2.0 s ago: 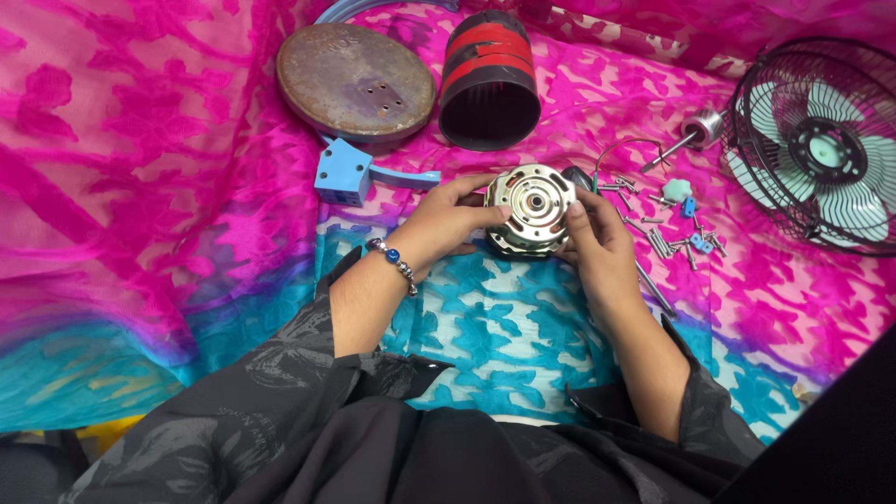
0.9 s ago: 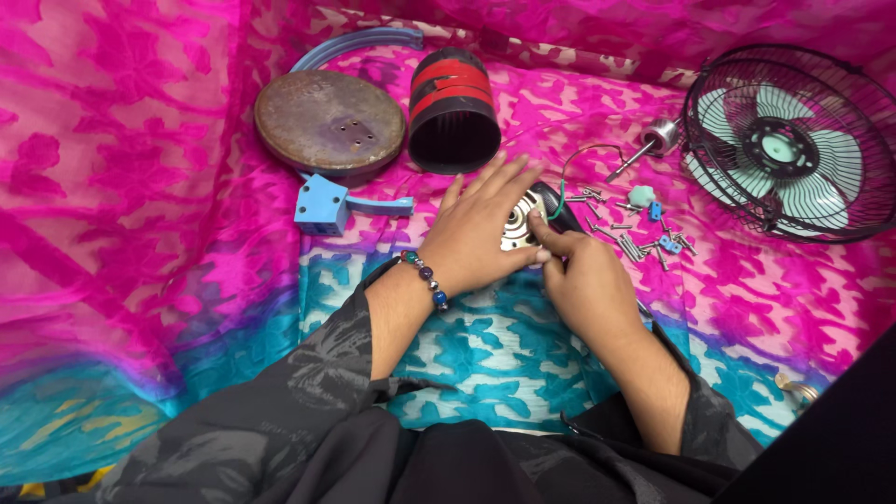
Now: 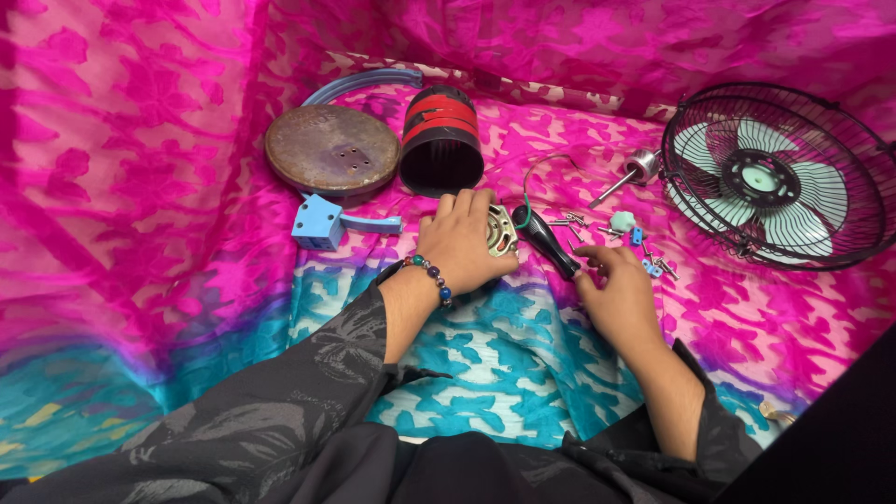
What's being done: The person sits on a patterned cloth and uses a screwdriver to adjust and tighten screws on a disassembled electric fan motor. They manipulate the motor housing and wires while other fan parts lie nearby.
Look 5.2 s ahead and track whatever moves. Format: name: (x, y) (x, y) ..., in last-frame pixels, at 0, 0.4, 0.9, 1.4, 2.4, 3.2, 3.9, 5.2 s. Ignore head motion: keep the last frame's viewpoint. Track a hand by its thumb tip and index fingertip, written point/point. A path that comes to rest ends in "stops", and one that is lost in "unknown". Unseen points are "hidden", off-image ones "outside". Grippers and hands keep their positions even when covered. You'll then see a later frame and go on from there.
long silver screw: hidden hidden (560, 226) (560, 236) (559, 260) (528, 223) (523, 209) (544, 254)
left hand: (512, 264)/(490, 198) (516, 262)/(492, 194) (517, 260)/(493, 197) (518, 260)/(493, 195) (518, 256)/(499, 200) (521, 253)/(501, 201) (524, 253)/(504, 200) (530, 267)/(504, 190)
right hand: (580, 276)/(580, 252) (577, 224)/(574, 212) (561, 229)/(570, 221) (578, 232)/(578, 227) (554, 274)/(553, 243) (537, 229)/(529, 217) (531, 211)/(527, 202) (554, 248)/(549, 239)

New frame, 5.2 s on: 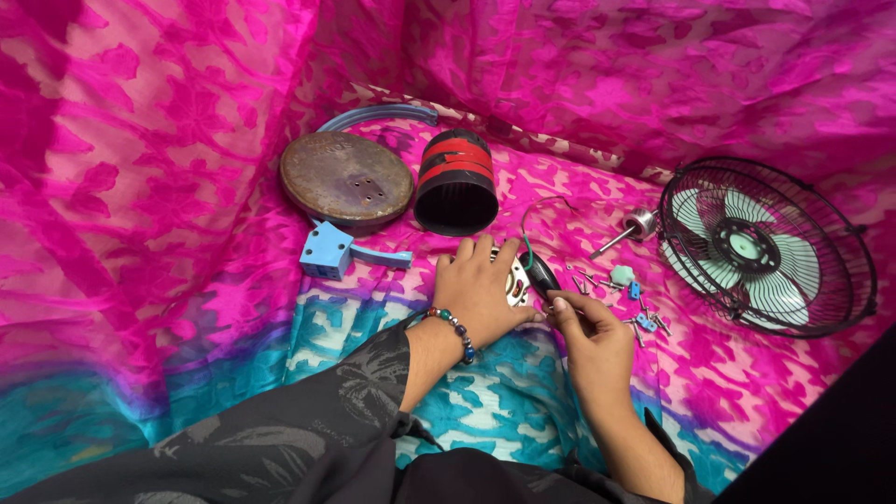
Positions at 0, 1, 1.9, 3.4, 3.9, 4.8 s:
long silver screw: (547, 308) (534, 306) (528, 294) hidden hidden hidden
left hand: (534, 320)/(513, 243) (507, 330)/(506, 242) (507, 330)/(507, 240) (518, 321)/(509, 242) (517, 323)/(510, 245) (521, 313)/(502, 239)
right hand: (558, 304)/(553, 294) (547, 304)/(547, 295) (538, 301)/(538, 293) (540, 298)/(525, 300) (533, 298)/(524, 299) (532, 291)/(533, 290)

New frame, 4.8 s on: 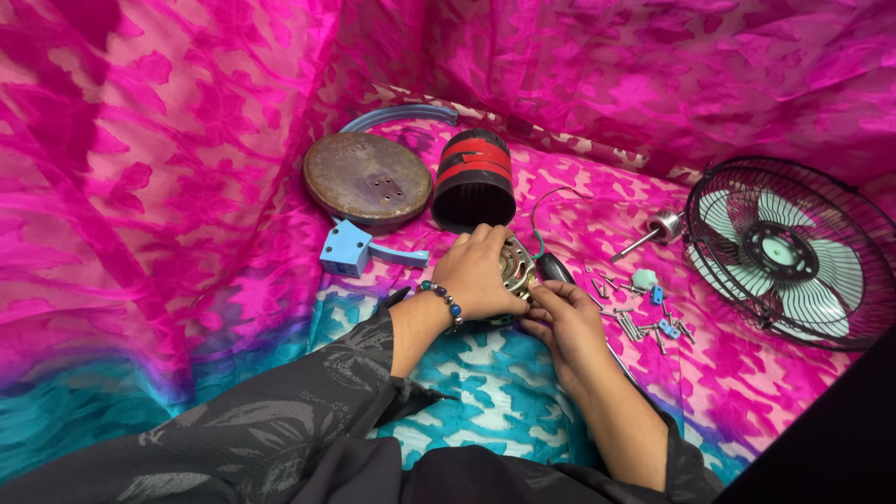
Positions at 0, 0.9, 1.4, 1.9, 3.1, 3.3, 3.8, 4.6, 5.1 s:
left hand: (525, 307)/(507, 233) (532, 291)/(494, 215) (508, 325)/(507, 236) (512, 306)/(517, 233) (524, 303)/(522, 238) (525, 303)/(519, 236) (525, 304)/(515, 229) (524, 303)/(535, 247) (520, 297)/(524, 245)
right hand: (537, 285)/(539, 284) (524, 272)/(546, 242) (515, 300)/(537, 251) (517, 304)/(539, 256) (528, 297)/(547, 278) (529, 299)/(544, 281) (531, 303)/(542, 277) (586, 287)/(597, 266) (616, 286)/(619, 273)

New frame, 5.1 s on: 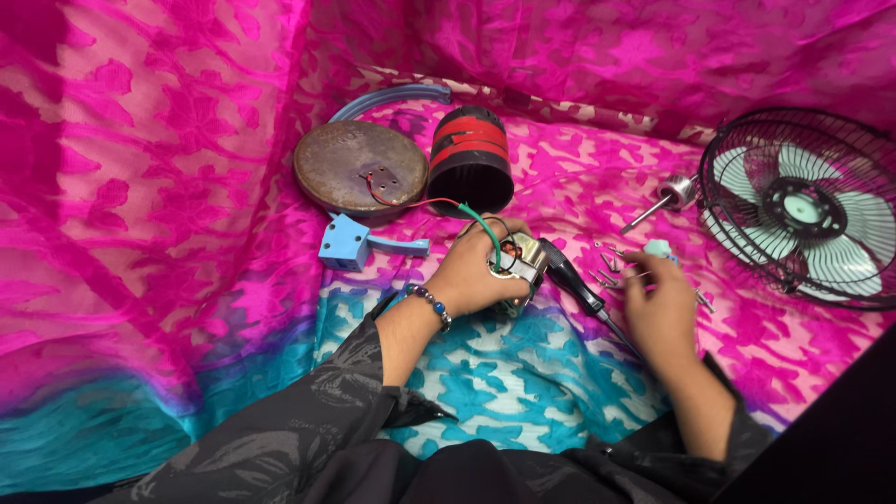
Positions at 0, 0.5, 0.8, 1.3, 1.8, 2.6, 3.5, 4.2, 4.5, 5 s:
tiny silver nut: (598, 244) (598, 244) (598, 244) (600, 244) (533, 251) (537, 254) (540, 252) hidden hidden hidden
right hand: (625, 270)/(629, 256) (643, 271)/(646, 261) (612, 255)/(616, 247) (600, 246)/(606, 243) (543, 255)/(543, 248) stops

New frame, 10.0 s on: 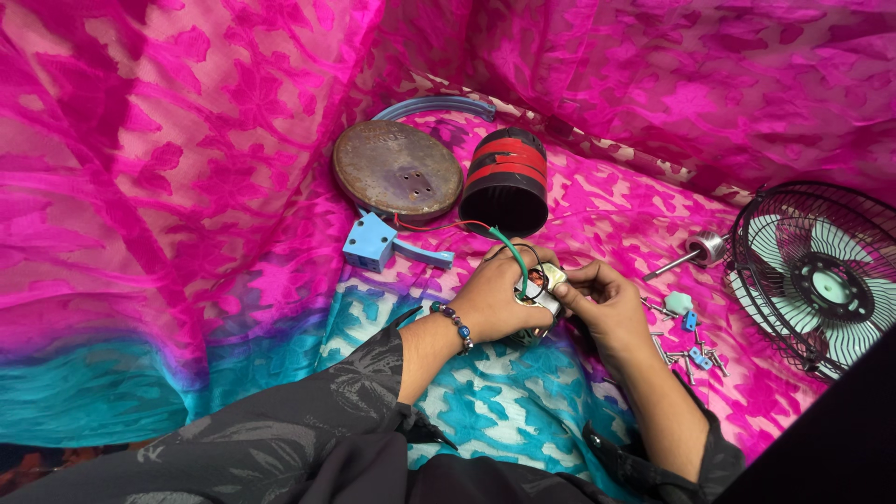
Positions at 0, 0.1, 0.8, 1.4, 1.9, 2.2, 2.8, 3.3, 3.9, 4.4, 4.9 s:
black-handled screwdriver: (585, 337) (585, 337) (585, 337) (585, 337) (585, 337) (585, 337) (585, 337) (585, 337) (585, 337) (588, 330) (643, 315)
left hand: (547, 317)/(553, 264) (549, 317)/(555, 264) (549, 316)/(554, 261) (548, 317)/(554, 264) (549, 318)/(555, 264) (552, 316)/(557, 265) (552, 321)/(558, 269) (552, 323)/(560, 272) (560, 322)/(545, 255) (560, 301)/(524, 247) (557, 295)/(547, 252)
right hand: (558, 289)/(563, 280) (559, 286)/(562, 280) (570, 296)/(569, 282) (560, 290)/(564, 281) (564, 298)/(568, 282) (564, 281)/(568, 281) (576, 296)/(575, 289) (566, 300)/(574, 290) (691, 324)/(696, 319) (581, 340)/(600, 318) (631, 318)/(643, 304)

